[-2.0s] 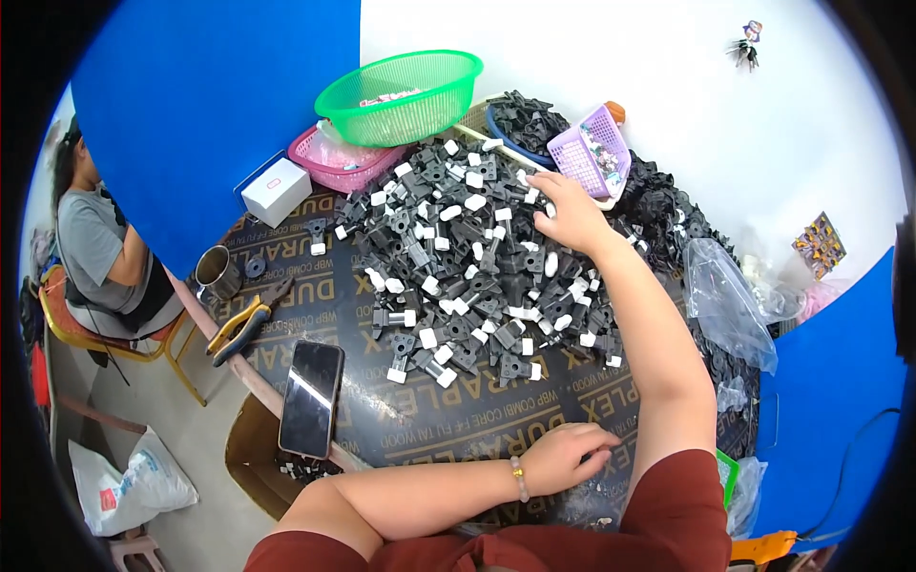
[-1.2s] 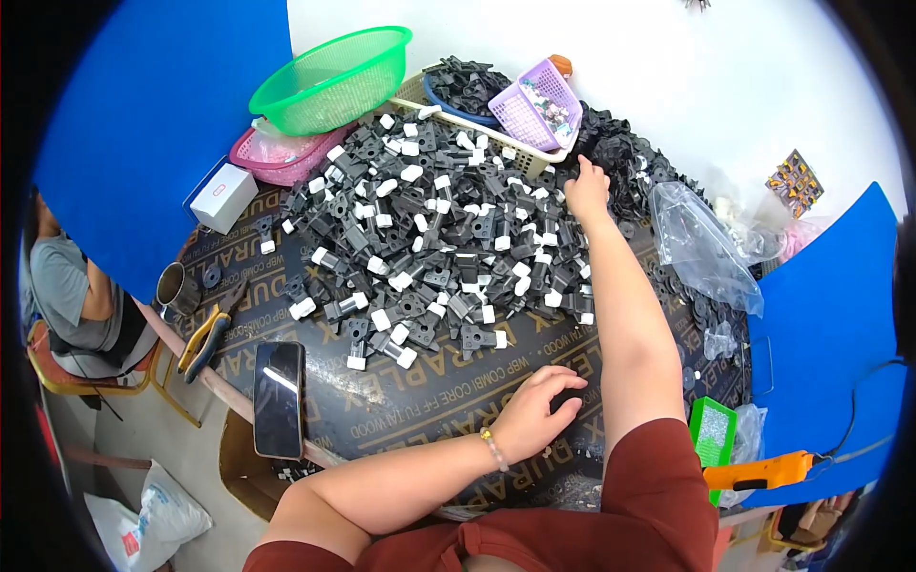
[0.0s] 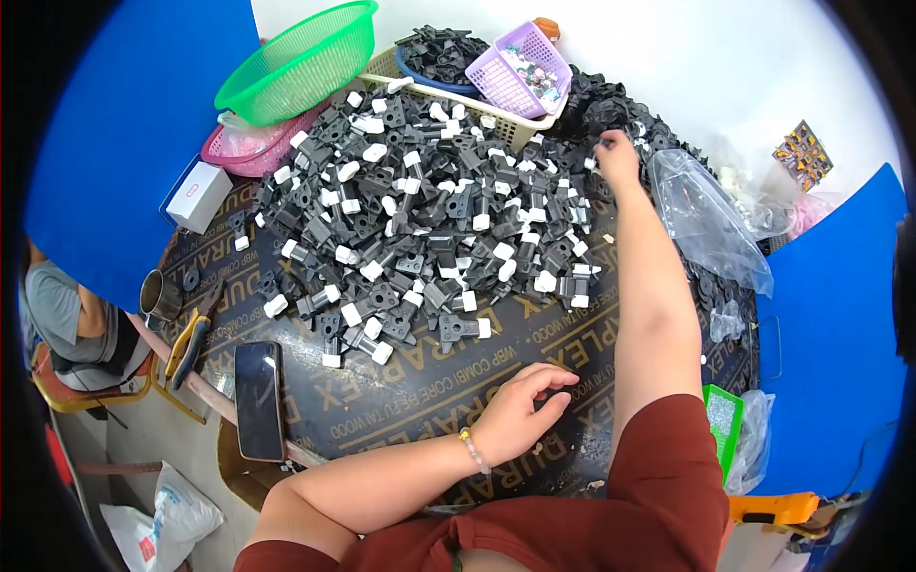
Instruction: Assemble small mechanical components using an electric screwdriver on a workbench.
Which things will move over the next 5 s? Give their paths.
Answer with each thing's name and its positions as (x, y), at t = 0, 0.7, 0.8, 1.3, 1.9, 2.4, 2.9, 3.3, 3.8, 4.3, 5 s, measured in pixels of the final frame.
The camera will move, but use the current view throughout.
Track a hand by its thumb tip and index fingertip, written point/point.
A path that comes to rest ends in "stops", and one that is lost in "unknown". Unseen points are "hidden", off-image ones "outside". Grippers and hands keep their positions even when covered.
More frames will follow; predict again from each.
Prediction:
pile of black and white plastic parts: (422, 219) (422, 219) (422, 219) (422, 222) (420, 241) (396, 244) (391, 245) (385, 246) (387, 252) (387, 252) (379, 255)
left hand: (561, 399)/(572, 380) (560, 396)/(568, 378) (562, 397)/(570, 380) (554, 386)/(552, 345) (542, 353)/(541, 327) (539, 350)/(534, 319) (527, 348)/(511, 303) (538, 365)/(526, 322) (538, 354)/(528, 317) (537, 343)/(529, 309) (529, 324)/(515, 292)
right hand: (593, 146)/(600, 136) (566, 145)/(560, 147) (557, 141)/(557, 140) (527, 153)/(523, 152) (592, 174)/(589, 175) (550, 159)/(547, 176) (531, 160)/(538, 162) (539, 166)/(540, 148) (602, 237)/(607, 217) (622, 289)/(640, 268) (509, 175)/(522, 167)

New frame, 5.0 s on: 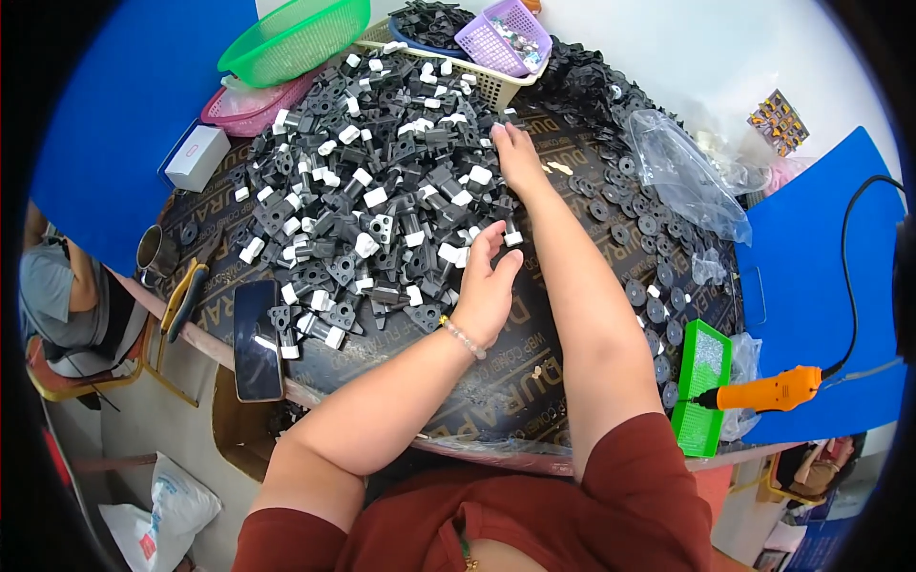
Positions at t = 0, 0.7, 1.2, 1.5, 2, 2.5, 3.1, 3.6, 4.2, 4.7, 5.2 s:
orange electric screwdriver: (767, 392) (767, 392) (767, 392) (767, 392) (767, 392) (767, 392) (777, 435) (766, 404) stops
green screw tray: (703, 383) (703, 383) (703, 383) (703, 383) (703, 383) (703, 383) (703, 383) (688, 391) (693, 404) (695, 384) (692, 387)
round black assembly with white tab: (649, 343) (649, 343) (649, 343) (649, 343) (649, 343) (649, 343) (636, 343) (590, 371) stops
pile of black and white plastic parts: (375, 193) (381, 190) (372, 187) (371, 189) (383, 187) (398, 189) stops
left hand: (517, 253)/(502, 227) (527, 261)/(529, 244) (490, 349)/(489, 295) (403, 341)/(354, 260) (394, 330)/(363, 263) (597, 385)/(625, 345) (619, 350)/(640, 329) (565, 384)/(594, 354) (576, 392)/(592, 360) (580, 389)/(588, 356) (586, 391)/(585, 356)
right hand: (495, 127)/(507, 123) (570, 180)/(567, 153) (458, 268)/(498, 187) (402, 258)/(441, 175) (518, 333)/(548, 247) (672, 404)/(683, 380) (750, 446)/(762, 406) (711, 355)/(712, 336) (697, 355)/(692, 329) (694, 410)/(693, 388) (691, 384)/(682, 357)

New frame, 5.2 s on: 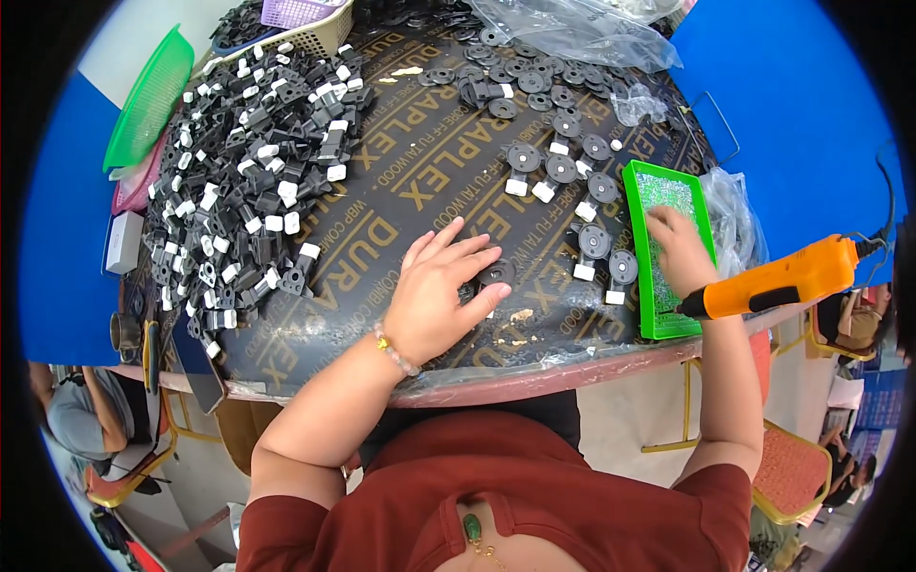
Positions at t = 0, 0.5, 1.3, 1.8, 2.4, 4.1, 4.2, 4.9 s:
left hand: (501, 293)/(492, 252) (490, 292)/(493, 249) (487, 298)/(493, 251) (489, 297)/(494, 252) (488, 295)/(490, 252) (476, 297)/(482, 256) stops
right hand: (668, 247)/(643, 217) (690, 321)/(672, 296) (681, 305)/(673, 282) (678, 306)/(665, 278) (684, 305)/(669, 278) (680, 255)/(670, 219) (683, 279)/(668, 246) (683, 332)/(676, 327)

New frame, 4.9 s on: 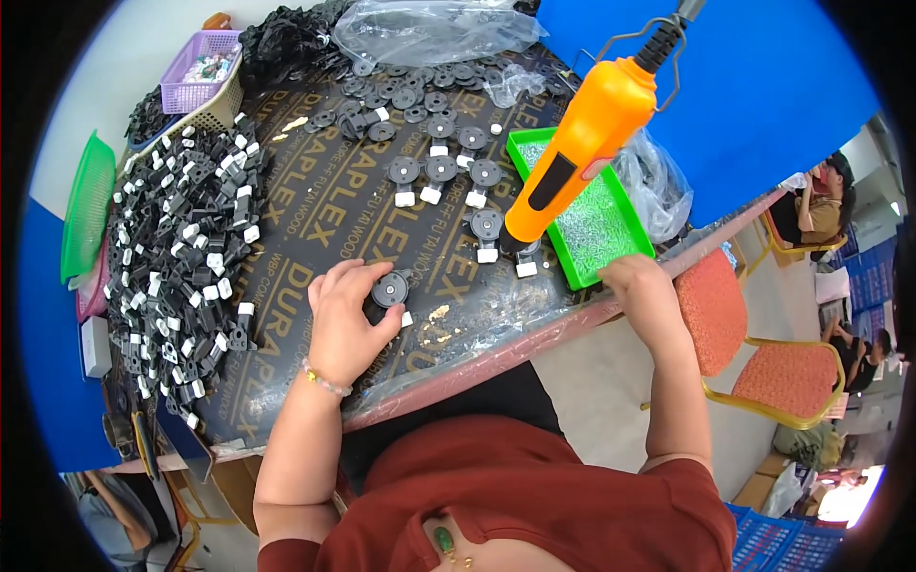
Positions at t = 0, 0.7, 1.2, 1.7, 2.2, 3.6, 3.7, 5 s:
orange electric screwdriver: (580, 150) (580, 150) (580, 150) (609, 146) (571, 170) (696, 190) (692, 170) (673, 155)
green screw tray: (584, 207) (583, 194) (588, 210) (617, 218) (624, 216) (547, 202) stops
round black assembly with white tab: (389, 289) (390, 287) (388, 289) (385, 292) (385, 292) (381, 293) (381, 291) (428, 301)
left hand: (394, 310)/(385, 270) (394, 308)/(386, 267) (456, 329)/(449, 242) (581, 237)/(571, 184) (530, 283)/(520, 221) (416, 307)/(393, 252) (411, 311)/(385, 255) (438, 327)/(424, 282)
right hand: (616, 281)/(608, 278) (617, 273)/(611, 269) (622, 286)/(618, 282) (672, 273)/(664, 267) (694, 247)/(686, 240) (683, 279)/(642, 200) (670, 233)/(649, 159) (613, 146)/(627, 130)

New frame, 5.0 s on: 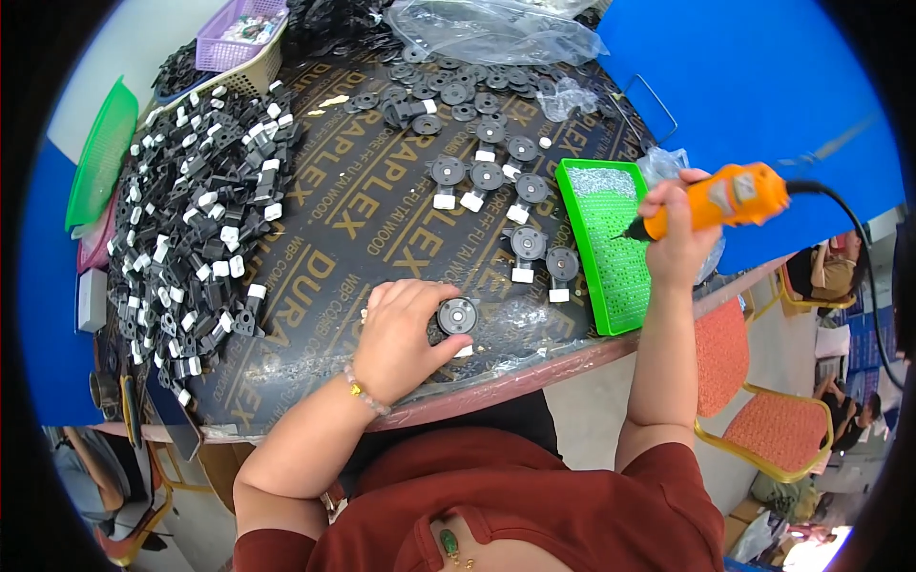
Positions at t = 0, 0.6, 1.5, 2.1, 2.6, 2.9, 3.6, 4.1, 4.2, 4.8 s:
orange electric screwdriver: (716, 202) (624, 261) (611, 254) (700, 181) (714, 196) (679, 279) (607, 255) (689, 193) (694, 177) (696, 195)
right hand: (669, 189)/(684, 174) (496, 313)/(521, 231) (474, 301)/(497, 245) (649, 176)/(659, 165) (670, 183)/(679, 170) (591, 313)/(587, 226) (465, 305)/(484, 248) (613, 199)/(626, 169) (640, 178)/(653, 162) (650, 188)/(661, 176)

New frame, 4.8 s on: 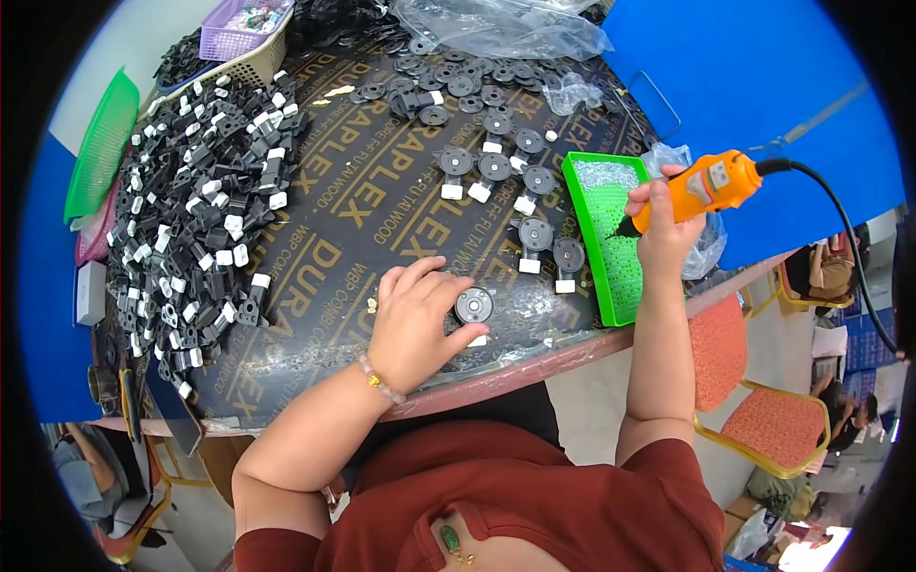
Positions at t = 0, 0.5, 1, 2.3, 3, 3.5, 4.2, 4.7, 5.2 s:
orange electric screwdriver: (697, 190) (639, 283) (605, 281) (697, 182) (623, 247) (620, 250) (694, 170) (724, 234) (605, 242)
round black assembly with white tab: (474, 305) (475, 305) (475, 305) (360, 278) stops
round black assembly with white tab: (535, 233) (535, 233) (535, 233) (504, 276) (483, 311) stops
left hand: (477, 331)/(468, 285) (480, 331)/(471, 285) (478, 330)/(472, 285) (498, 299)/(501, 259) (486, 333)/(485, 291) (488, 333)/(487, 291) (484, 327)/(479, 275) (487, 328)/(481, 281) (487, 330)/(480, 287)
right hand: (654, 182)/(664, 170) (530, 327)/(559, 250) (499, 317)/(517, 265) (651, 174)/(662, 160) (527, 278)/(550, 216) (521, 281)/(538, 226) (650, 164)/(663, 156) (678, 229)/(676, 182) (495, 278)/(518, 218)

